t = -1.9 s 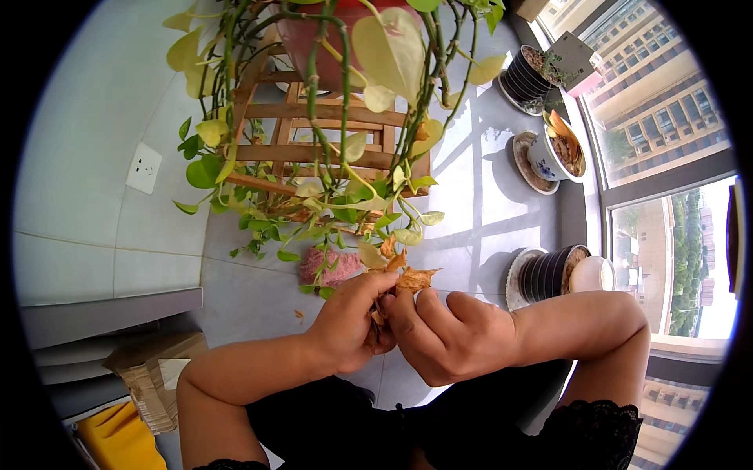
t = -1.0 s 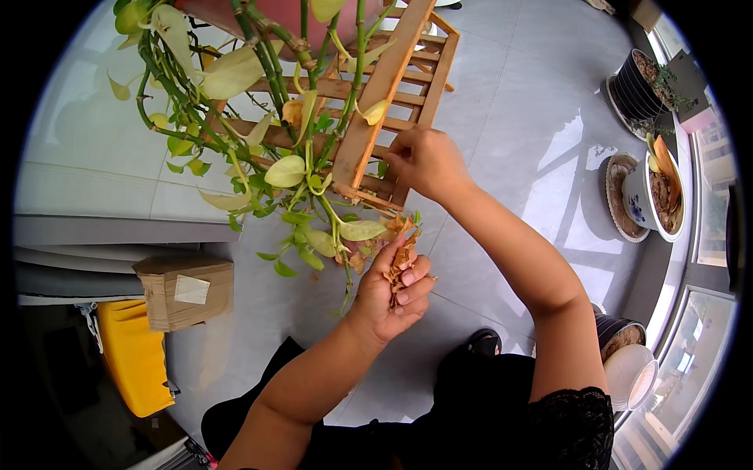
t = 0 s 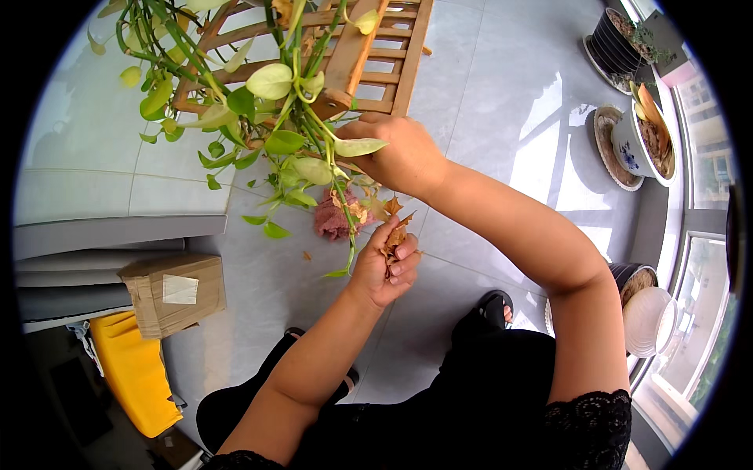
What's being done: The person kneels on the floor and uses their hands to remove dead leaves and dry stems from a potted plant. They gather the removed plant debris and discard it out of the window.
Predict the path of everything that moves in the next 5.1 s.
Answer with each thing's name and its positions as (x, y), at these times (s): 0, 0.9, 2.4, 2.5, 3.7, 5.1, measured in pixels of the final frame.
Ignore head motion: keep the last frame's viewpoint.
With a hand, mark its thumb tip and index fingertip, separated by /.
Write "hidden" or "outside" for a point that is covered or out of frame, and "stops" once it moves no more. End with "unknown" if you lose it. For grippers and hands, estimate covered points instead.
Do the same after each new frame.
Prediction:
bunch of dry brown leaves: (394, 237) (378, 236) (355, 239) (354, 240) (349, 239) (389, 240)
left hand: (392, 216)/(394, 240) (378, 217)/(395, 217) (351, 222)/(358, 230) (350, 221)/(357, 229) (344, 220)/(352, 230) (384, 227)/(393, 232)
right hand: (351, 154)/(345, 140) (389, 228)/(389, 215) (369, 204)/(388, 189) (367, 202)/(385, 185) (406, 200)/(404, 185) (416, 225)/(402, 216)

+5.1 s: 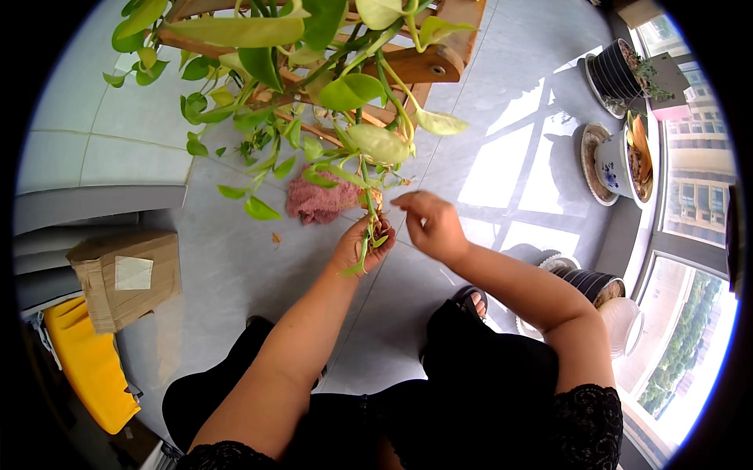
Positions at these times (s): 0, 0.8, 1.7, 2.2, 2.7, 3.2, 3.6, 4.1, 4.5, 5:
bunch of dry brown leaves: (375, 227) (250, 271) (281, 215) (247, 185) (248, 185) (252, 184) (244, 186) (229, 174) (237, 172) (229, 173)
left hand: (371, 212)/(381, 218) (240, 257)/(247, 258) (276, 197)/(287, 193) (236, 168)/(247, 173) (237, 165)/(247, 168) (240, 163)/(251, 168) (231, 164)/(242, 167) (216, 150)/(227, 158) (222, 145)/(234, 153) (218, 148)/(229, 152)
right hand: (412, 215)/(399, 204) (291, 242)/(284, 233) (291, 239)/(277, 233) (251, 134)/(265, 138) (280, 115)/(283, 137) (249, 165)/(258, 172) (232, 181)/(250, 193) (233, 311)/(215, 302) (312, 99)/(292, 79) (297, 93)/(293, 98)

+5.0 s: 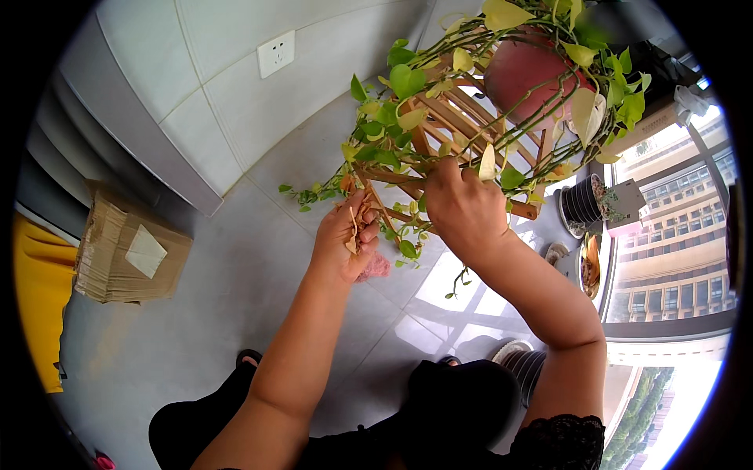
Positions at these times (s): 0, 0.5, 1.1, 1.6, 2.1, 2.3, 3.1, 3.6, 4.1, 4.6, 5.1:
bunch of dry brown leaves: (355, 215) (360, 209) (513, 255) (525, 275) (520, 263) (516, 260) (540, 274) (550, 254) (538, 305) (579, 307) hidden
left hand: (354, 192)/(363, 200) (353, 179)/(367, 186) (515, 243)/(519, 249) (531, 258)/(531, 272) (525, 248)/(526, 261) (521, 245)/(522, 257) (548, 265)/(550, 268) (551, 229)/(557, 252) (541, 293)/(537, 302) (587, 302)/(583, 316) unknown
right hand: (450, 192)/(451, 195) (443, 193)/(448, 191) (526, 261)/(530, 254) (569, 203)/(580, 192) (576, 191)/(572, 198) (575, 229)/(572, 232) (546, 277)/(542, 282) (633, 280)/(644, 269) unknown

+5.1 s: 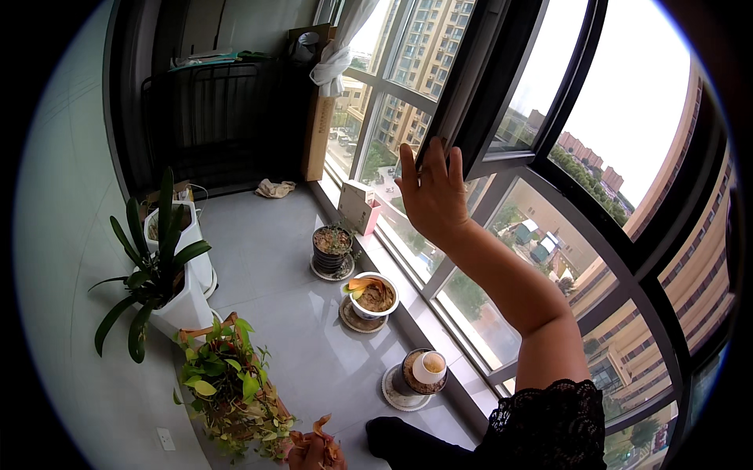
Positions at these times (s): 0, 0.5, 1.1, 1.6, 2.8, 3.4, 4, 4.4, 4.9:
bunch of dry brown leaves: (315, 446) (265, 422) (172, 314) (182, 295) hidden hidden hidden hidden hidden
left hand: (318, 431)/(323, 436) (248, 396)/(269, 398) (175, 300)/(184, 316) (178, 290)/(182, 290) (158, 290)/(160, 290) (162, 369)/(168, 368) (204, 395)/(212, 391) (207, 382)/(217, 376) (202, 390)/(211, 384)
right hand: (406, 182)/(411, 147) (395, 173)/(386, 140) (177, 247)/(165, 276) (180, 275)/(177, 282) (183, 280)/(182, 287) (207, 314)/(210, 315) (232, 355)/(236, 354) (216, 368)/(217, 365) (222, 354)/(226, 354)

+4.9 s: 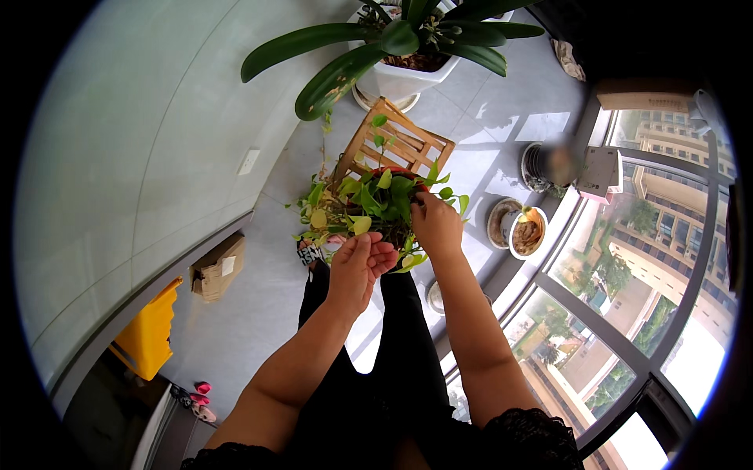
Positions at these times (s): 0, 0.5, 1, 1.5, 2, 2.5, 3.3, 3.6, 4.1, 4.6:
withered yellow leaf: hidden hidden hidden hidden hidden hidden hidden hidden (291, 165) (280, 228)
left hand: (363, 235)/(379, 238) (375, 233)/(388, 235) (367, 237)/(382, 239) (324, 244)/(339, 242) (310, 239)/(323, 238) (303, 232)/(319, 230) (286, 228)/(291, 222) (286, 221)/(291, 217) (283, 217)/(289, 212) (260, 216)/(274, 212)
right hand: (416, 205)/(418, 204) (421, 215)/(421, 214) (422, 216)/(424, 210) (345, 279)/(336, 272) (368, 198)/(366, 191) (328, 241)/(320, 232) (336, 182)/(335, 181) (338, 181)/(339, 179) (299, 171)/(310, 169) (285, 228)/(294, 223)

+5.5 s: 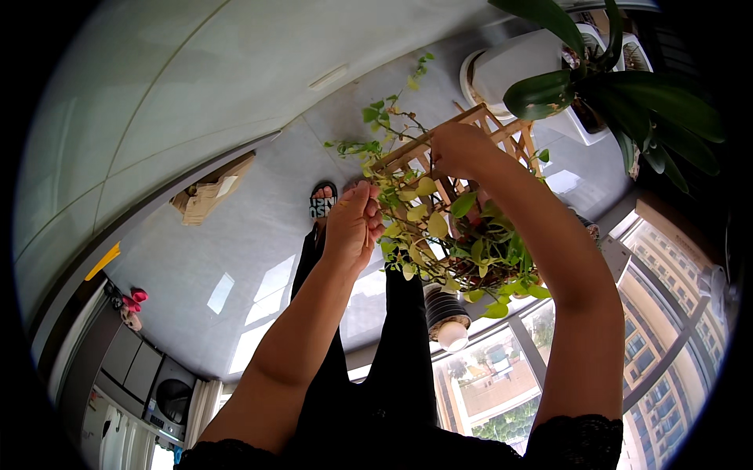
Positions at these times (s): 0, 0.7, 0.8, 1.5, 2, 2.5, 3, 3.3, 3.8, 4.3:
pothos vine with green leaves: (394, 121) (419, 93) (417, 91) (410, 86) (405, 97) (380, 116) (398, 137) (398, 137) hidden hidden
long pothos vine with small leaves: (411, 86) (411, 86) (411, 86) (411, 86) (411, 86) (411, 86) (411, 86) (411, 86) (386, 106) (337, 85)
left hand: (363, 183)/(373, 195) (424, 126)/(433, 136) (425, 127)/(434, 136) (437, 142)/(445, 146) (423, 115)/(422, 119) (399, 128)/(413, 144) (356, 163)/(372, 178) (335, 168)/(347, 193) (320, 189)/(336, 210) (304, 96)/(345, 113)
right hand: (447, 165)/(447, 161) (445, 173)/(444, 168) (446, 173)/(444, 169) (438, 123)/(432, 125) (435, 121)/(435, 129) (435, 148)/(436, 146) (396, 192)/(396, 188) (418, 150)/(420, 146) (399, 147)/(408, 149) (426, 270)/(425, 253)

